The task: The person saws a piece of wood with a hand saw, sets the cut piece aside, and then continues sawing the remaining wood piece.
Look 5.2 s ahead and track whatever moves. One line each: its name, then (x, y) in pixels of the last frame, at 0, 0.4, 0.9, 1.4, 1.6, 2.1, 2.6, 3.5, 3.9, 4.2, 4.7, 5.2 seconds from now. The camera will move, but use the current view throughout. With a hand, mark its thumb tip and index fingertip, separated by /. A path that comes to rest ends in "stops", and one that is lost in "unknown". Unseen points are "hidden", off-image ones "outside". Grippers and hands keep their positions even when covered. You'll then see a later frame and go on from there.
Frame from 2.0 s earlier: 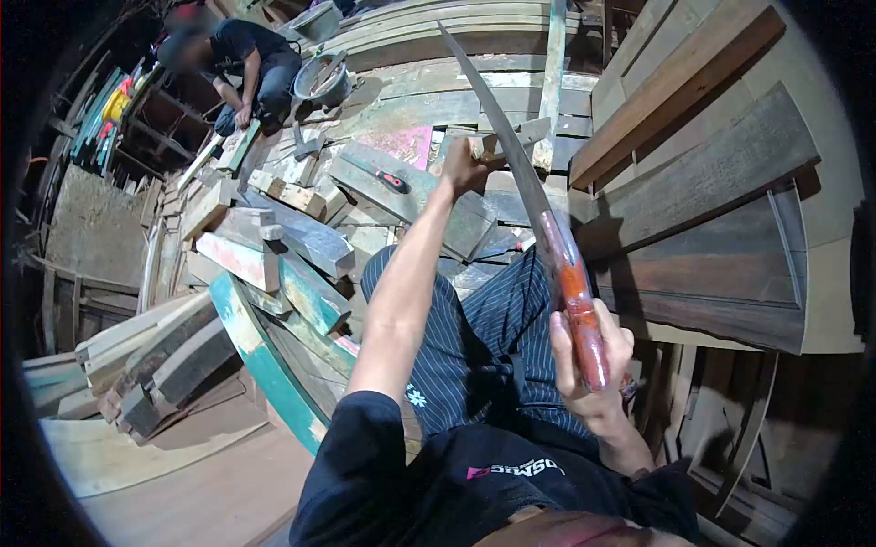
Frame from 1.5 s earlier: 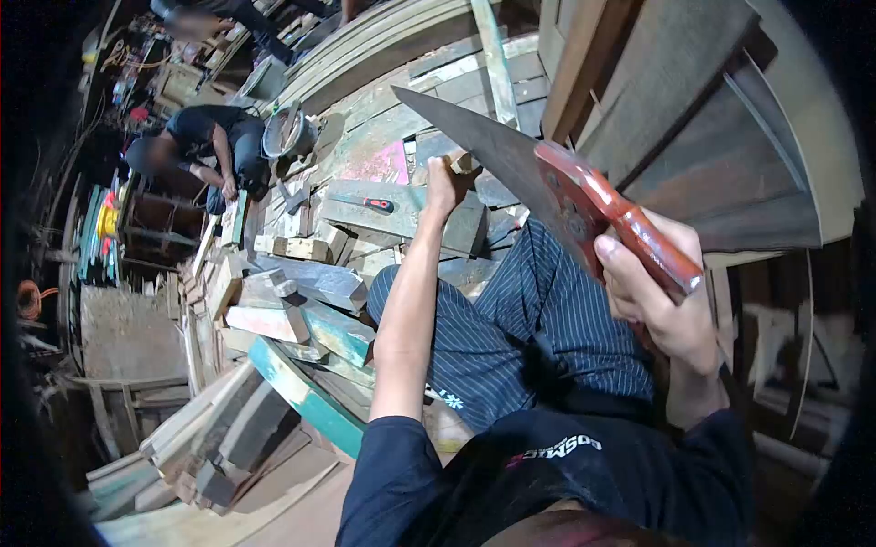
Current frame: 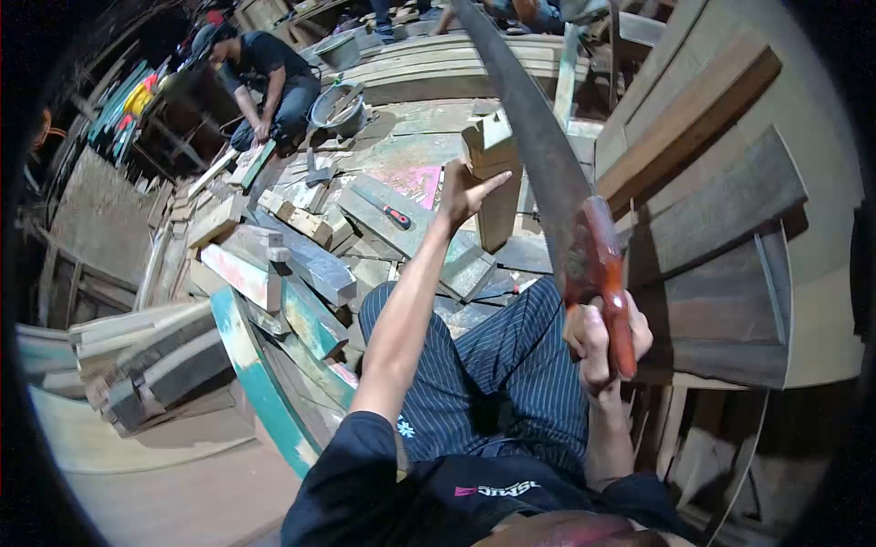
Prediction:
hand saw with red handle: (554, 178) (545, 170) (481, 175) (495, 169) (496, 169) (479, 178) (486, 177) (488, 188) (491, 198) (489, 188) (495, 245) (507, 222)
notched wooden plank: (497, 181) (484, 189) (458, 197) (454, 181) (457, 181) (455, 184) (463, 185) (456, 182) (453, 180) (457, 189) (451, 184) (464, 188)
left hand: (503, 172)/(503, 164) (500, 193)/(496, 169) (477, 197)/(467, 180) (475, 180)/(465, 161) (476, 180)/(467, 163) (473, 180)/(464, 165) (475, 191)/(467, 170) (471, 183)/(464, 165) (467, 180)/(460, 165) (470, 189)/(461, 170) (465, 173)/(460, 170) (469, 190)/(464, 168)
right hand: (589, 310)/(589, 309) (579, 327)/(577, 317) (522, 340)/(526, 332) (520, 340)/(526, 329) (516, 343)/(532, 331) (505, 352)/(532, 332) (507, 339)/(515, 327) (515, 372)/(532, 357) (518, 371)/(528, 363) (510, 337)/(511, 332) (516, 390)/(514, 389) (518, 376)/(521, 361)

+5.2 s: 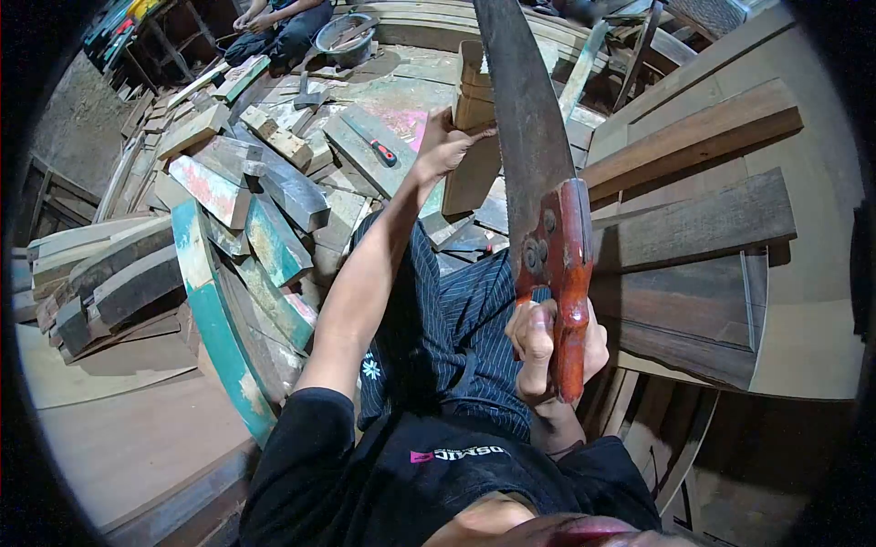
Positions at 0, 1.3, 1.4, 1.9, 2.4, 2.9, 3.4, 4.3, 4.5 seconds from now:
hand saw with red handle: (539, 164) (499, 178) (502, 173) (561, 170) (523, 178) (534, 160) (508, 170) (509, 186) (523, 184)
notched wooden plank: (478, 131) (465, 122) (470, 121) (505, 143) (469, 122) (484, 126) (471, 122) (468, 121) (474, 126)
left hand: (482, 134)/(483, 112) (481, 113)/(475, 101) (484, 119)/(479, 106) (507, 153)/(510, 132) (489, 118)/(482, 106) (496, 130)/(493, 115) (485, 119)/(478, 110) (492, 117)/(485, 111) (492, 129)/(487, 115)
right hand: (518, 322)/(527, 306) (498, 351)/(511, 352) (501, 342)/(514, 340) (530, 339)/(527, 337) (503, 385)/(528, 363) (524, 346)/(535, 334) (498, 347)/(503, 337) (503, 370)/(510, 365) (506, 367)/(512, 364)

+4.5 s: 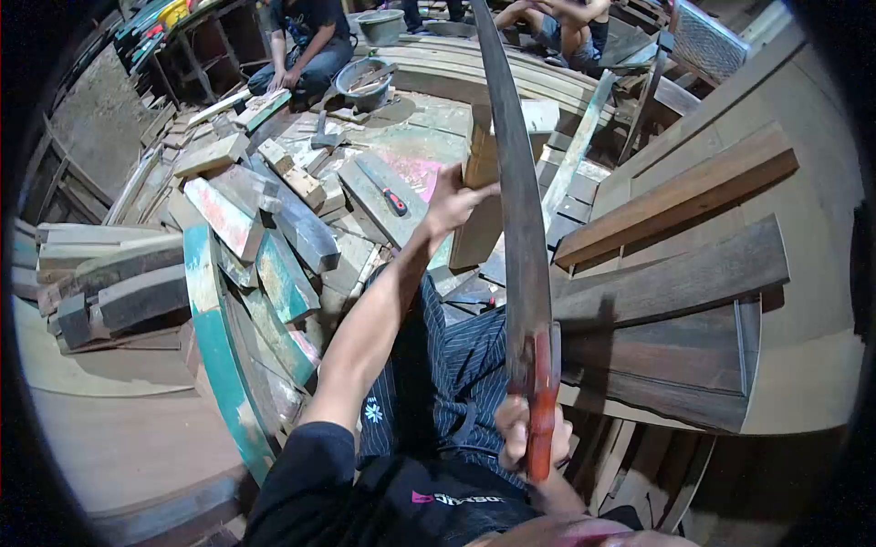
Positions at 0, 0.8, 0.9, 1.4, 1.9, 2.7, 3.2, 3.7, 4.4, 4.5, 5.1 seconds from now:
hand saw with red handle: (527, 246) (527, 229) (518, 259) (516, 252) (526, 251) (545, 265) (556, 269) (511, 246) (532, 225) (534, 251) (551, 181)
notched wooden plank: (485, 186) (485, 184) (481, 185) (478, 178) (464, 177) (472, 187) (494, 189) (487, 184) (488, 186) stops
left hand: (501, 189)/(497, 175) (503, 186)/(500, 168) (499, 187)/(496, 168) (498, 176)/(496, 161) (477, 168)/(471, 153) (485, 182)/(478, 164) (510, 188)/(507, 172) (505, 178)/(498, 172) (509, 183)/(505, 169) stops
right hand: (504, 416)/(510, 413) (511, 398)/(519, 392) (497, 434)/(500, 424) (500, 424)/(498, 419) (533, 448)/(538, 436) (564, 461)/(566, 458) (543, 465)/(546, 459) (482, 426)/(485, 425) (526, 401)/(528, 401) (517, 427)/(517, 428) (554, 373)/(552, 375)

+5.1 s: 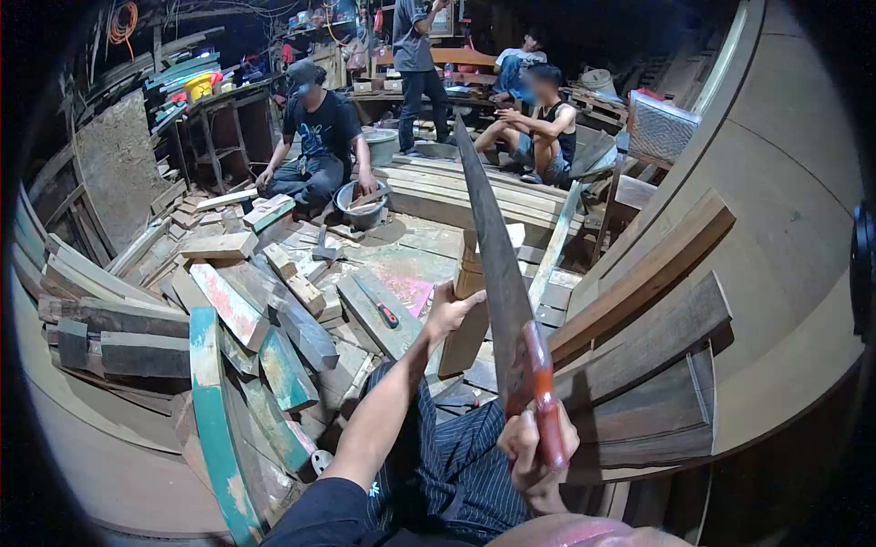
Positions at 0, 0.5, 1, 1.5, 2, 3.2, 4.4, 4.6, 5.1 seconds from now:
hand saw with red handle: (506, 287) (514, 333) (533, 329) (508, 288) (503, 343) (498, 315) (551, 346) (533, 354) (524, 355)
notched wooden plank: (472, 297) (471, 297) (465, 298) (474, 305) (462, 299) (468, 308) (465, 291) (453, 290) (442, 294)
left hand: (485, 295)/(482, 285) (481, 294)/(477, 283) (475, 297)/(471, 288) (482, 304)/(480, 294) (472, 298)/(470, 290) (484, 309)/(480, 295) (478, 287)/(459, 276) (470, 290)/(455, 276) (456, 298)/(454, 284)
right hand: (519, 422)/(520, 427) (531, 476)/(545, 471) (599, 461)/(586, 453) (520, 405)/(519, 407) (527, 476)/(527, 479) (497, 442)/(499, 443) (592, 496)/(599, 470) (566, 498)/(575, 478) (572, 492)/(572, 486)

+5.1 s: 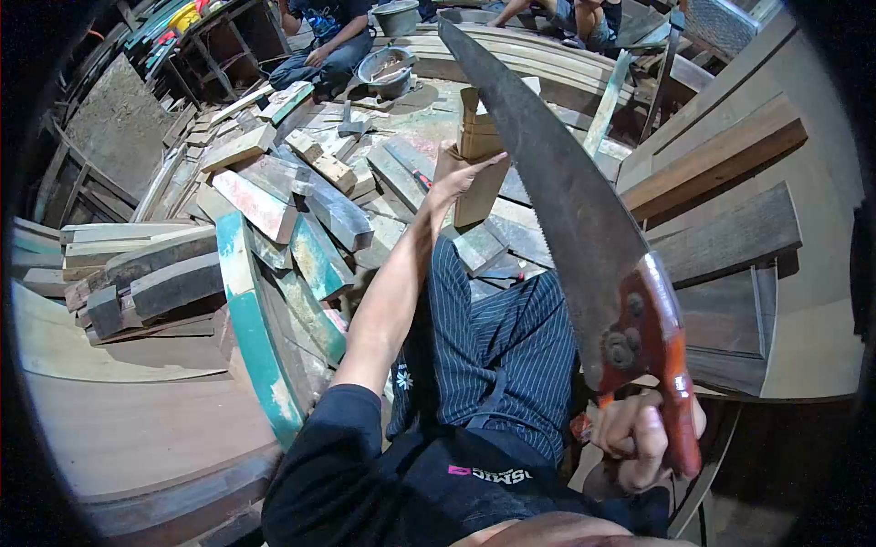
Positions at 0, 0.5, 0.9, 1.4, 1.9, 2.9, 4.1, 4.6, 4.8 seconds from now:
hand saw with red handle: (589, 232) (538, 233) (527, 213) (495, 197) (696, 198) (726, 232) (693, 203) (644, 148) (627, 157)
left hand: (500, 159)/(496, 143) (493, 149)/(492, 142) (490, 147)/(487, 140) (490, 146)/(486, 137) (505, 152)/(501, 138) (499, 152)/(488, 136) (493, 143)/(485, 129) stops
right hand: (628, 420)/(628, 409) (548, 403)/(561, 393) (547, 380)/(554, 375) (490, 346)/(497, 342) (696, 395)/(705, 357) (598, 341)/(608, 312) (586, 346)/(602, 309) (646, 318)/(633, 291) (623, 288)/(622, 288)

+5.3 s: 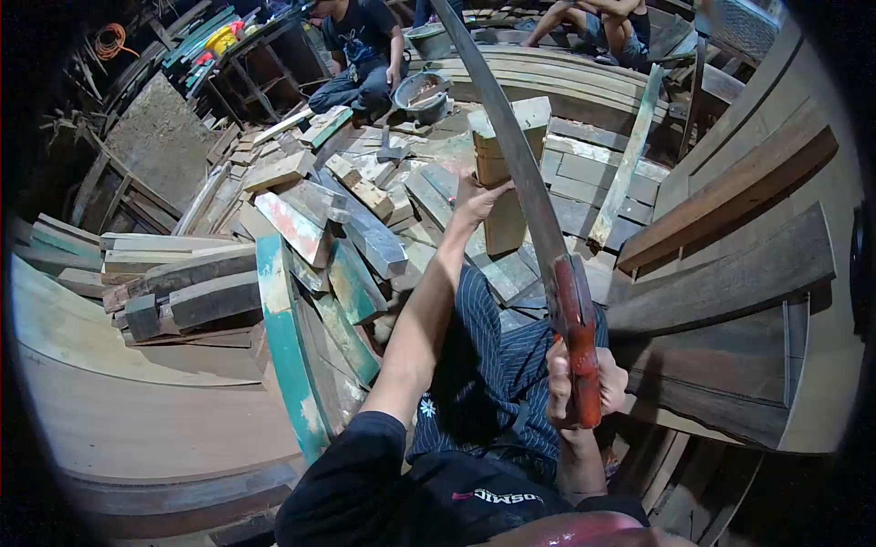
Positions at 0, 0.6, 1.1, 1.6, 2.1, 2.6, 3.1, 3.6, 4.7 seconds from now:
hand saw with red handle: (538, 212) (529, 207) (516, 204) (527, 201) (519, 210) (527, 227) (527, 217) (503, 193) (525, 216)
left hand: (520, 185)/(515, 168) (510, 191)/(512, 180) (515, 183)/(513, 174) (518, 184)/(518, 173) (515, 180)/(511, 171) (516, 177)/(513, 171) (514, 174)/(513, 167) (506, 172)/(502, 169) (516, 169)/(507, 168)
right hand: (547, 359)/(566, 349) (528, 348)/(539, 349) (522, 352)/(535, 352) (531, 338)/(538, 340) (530, 352)/(535, 355) (526, 366)/(531, 366) (521, 344)/(527, 345) (523, 313)/(526, 311) (527, 371)/(536, 368)

